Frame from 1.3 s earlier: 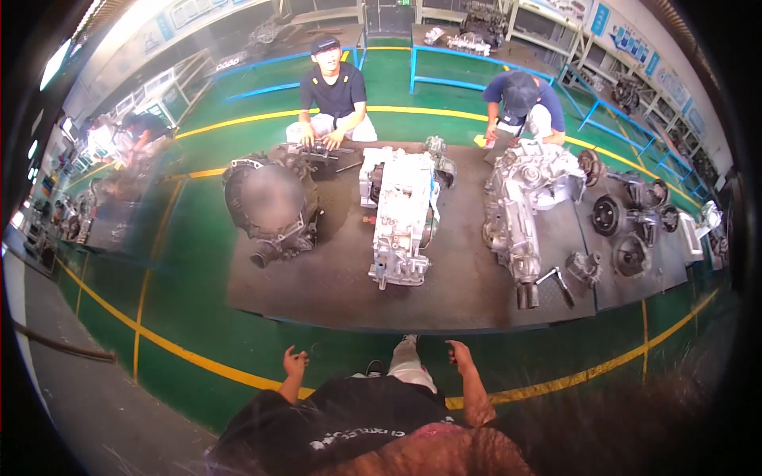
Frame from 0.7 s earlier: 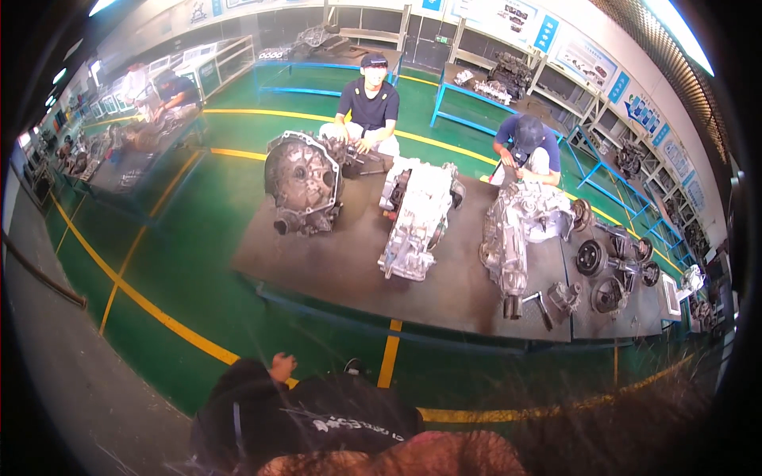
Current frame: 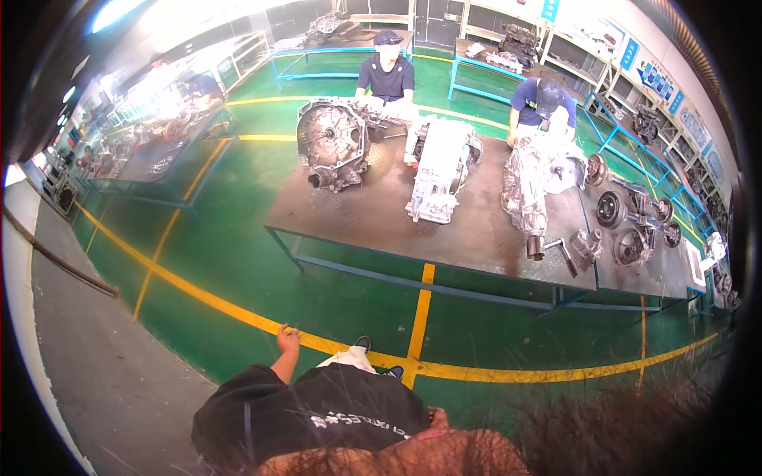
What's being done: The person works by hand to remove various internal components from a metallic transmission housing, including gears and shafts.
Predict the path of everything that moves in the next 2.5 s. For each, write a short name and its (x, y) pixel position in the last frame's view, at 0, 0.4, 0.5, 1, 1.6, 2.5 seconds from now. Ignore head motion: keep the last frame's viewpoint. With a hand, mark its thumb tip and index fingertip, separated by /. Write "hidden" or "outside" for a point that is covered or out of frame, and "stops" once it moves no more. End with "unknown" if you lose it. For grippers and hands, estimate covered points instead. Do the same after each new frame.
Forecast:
thin metal snap ring: (289, 325) (264, 358) (257, 356) hidden hidden hidden
left hand: (297, 329)/(288, 322) (262, 361)/(253, 359) (255, 364)/(247, 362) (223, 361)/(228, 361) (179, 322)/(186, 319) (186, 220)/(185, 221)
right hand: (434, 407)/(429, 405) (425, 398)/(420, 398) (416, 389)/(412, 390) (361, 342)/(358, 343) (301, 303)/(300, 306) (259, 250)/(257, 252)

